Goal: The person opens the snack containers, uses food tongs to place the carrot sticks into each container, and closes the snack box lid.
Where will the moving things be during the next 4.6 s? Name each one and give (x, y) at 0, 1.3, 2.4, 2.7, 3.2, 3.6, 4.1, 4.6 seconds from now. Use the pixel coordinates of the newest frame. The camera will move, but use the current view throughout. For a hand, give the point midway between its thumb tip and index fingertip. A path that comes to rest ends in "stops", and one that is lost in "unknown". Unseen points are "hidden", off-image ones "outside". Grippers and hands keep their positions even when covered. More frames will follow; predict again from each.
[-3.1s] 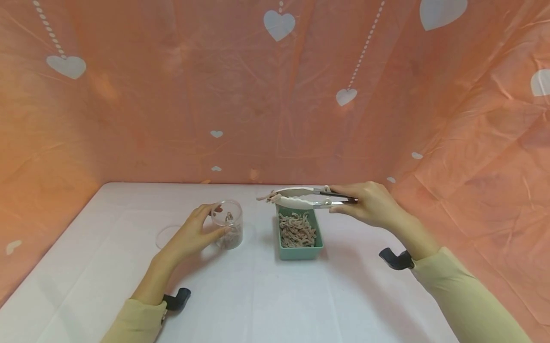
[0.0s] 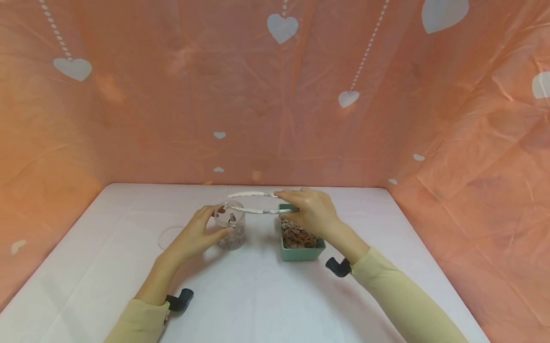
metal food tongs with white tips: (266, 203) (323, 216) (317, 225) (317, 225) (317, 227) (318, 226) (321, 226) (329, 217)
right hand: (275, 206) (333, 219) (325, 225) (325, 226) (324, 230) (327, 229) (332, 229) (339, 221)

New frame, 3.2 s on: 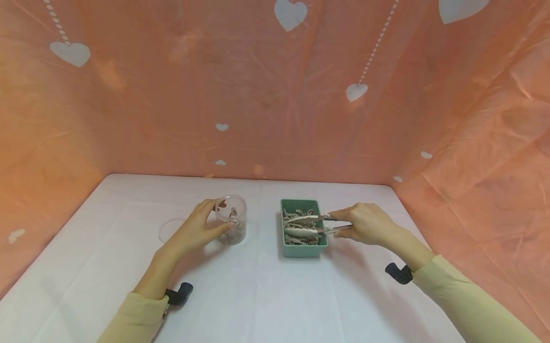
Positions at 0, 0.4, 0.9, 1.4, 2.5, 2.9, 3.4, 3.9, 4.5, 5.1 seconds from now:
metal food tongs with white tips: (320, 224) (321, 224) (325, 223) (332, 214) (300, 197) (274, 198) (267, 202) (268, 203) (312, 211) (336, 221)
bunch of brownish snack sticks: hidden hidden (290, 221) (293, 212) (258, 197) (232, 200) (229, 206) hidden hidden hidden
right hand: (327, 227) (331, 226) (335, 227) (343, 219) (311, 202) (287, 202) (279, 206) (282, 208) (324, 216) (346, 225)

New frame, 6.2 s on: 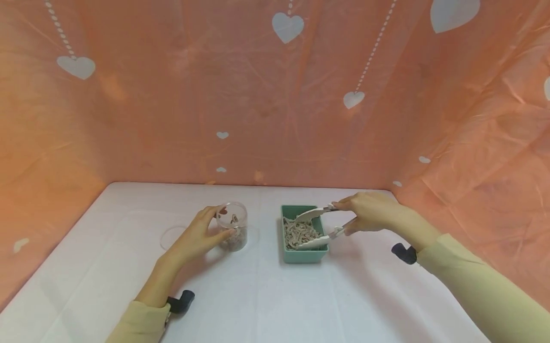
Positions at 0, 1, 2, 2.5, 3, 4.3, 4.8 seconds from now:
metal food tongs with white tips: (327, 224) (322, 228) (330, 225) (333, 220) (319, 212) (261, 207) (275, 208)
bunch of brownish snack sticks: hidden hidden (296, 229) (295, 221) (278, 214) (224, 210) hidden
right hand: (335, 221) (334, 227) (341, 228) (345, 222) (331, 215) (273, 209) (288, 211)

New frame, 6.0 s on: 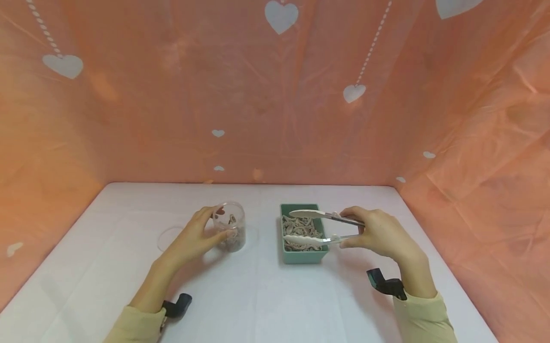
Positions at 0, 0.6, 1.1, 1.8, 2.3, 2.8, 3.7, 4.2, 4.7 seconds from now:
metal food tongs with white tips: (327, 228) (325, 231) (321, 230) (321, 228) (323, 227) (327, 224) (331, 220) (327, 216) (312, 212)
bunch of brownish snack sticks: hidden hidden hidden hidden (292, 230) (293, 221) (295, 212) (293, 205) (276, 202)
right hand: (337, 231) (337, 231) (330, 229) (335, 230) (336, 230) (338, 228) (343, 227) (340, 223) (325, 217)

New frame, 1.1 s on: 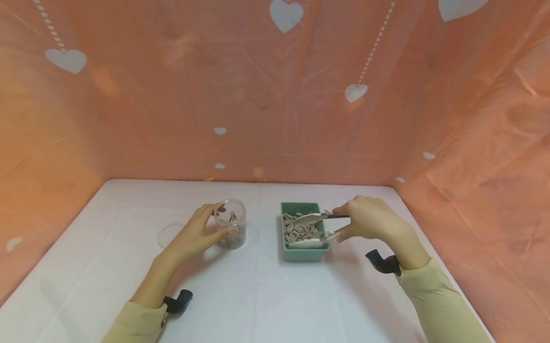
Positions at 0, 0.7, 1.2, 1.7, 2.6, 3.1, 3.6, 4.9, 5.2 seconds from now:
metal food tongs with white tips: (321, 229) (322, 227) (324, 226) (327, 222) (331, 219) (328, 215) (313, 210) (261, 205) (257, 208)
bunch of brownish snack sticks: hidden hidden (293, 228) (293, 220) (296, 211) (294, 203) (277, 201) (227, 201) (223, 203)
right hand: (331, 228) (336, 229) (337, 228) (339, 226) (344, 225) (341, 221) (326, 216) (277, 209) (272, 211)

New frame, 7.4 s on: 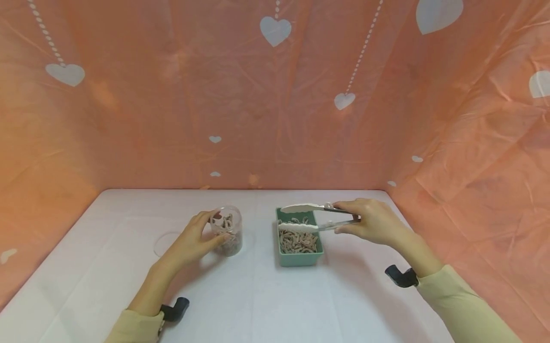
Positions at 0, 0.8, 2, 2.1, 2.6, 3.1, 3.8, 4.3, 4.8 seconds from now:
metal food tongs with white tips: (320, 217) (320, 227) (319, 230) (319, 229) (323, 227) (325, 220) (325, 218) (321, 210) (300, 200)
right hand: (330, 220) (330, 225) (327, 231) (328, 231) (333, 230) (337, 222) (337, 219) (334, 212) (312, 203)

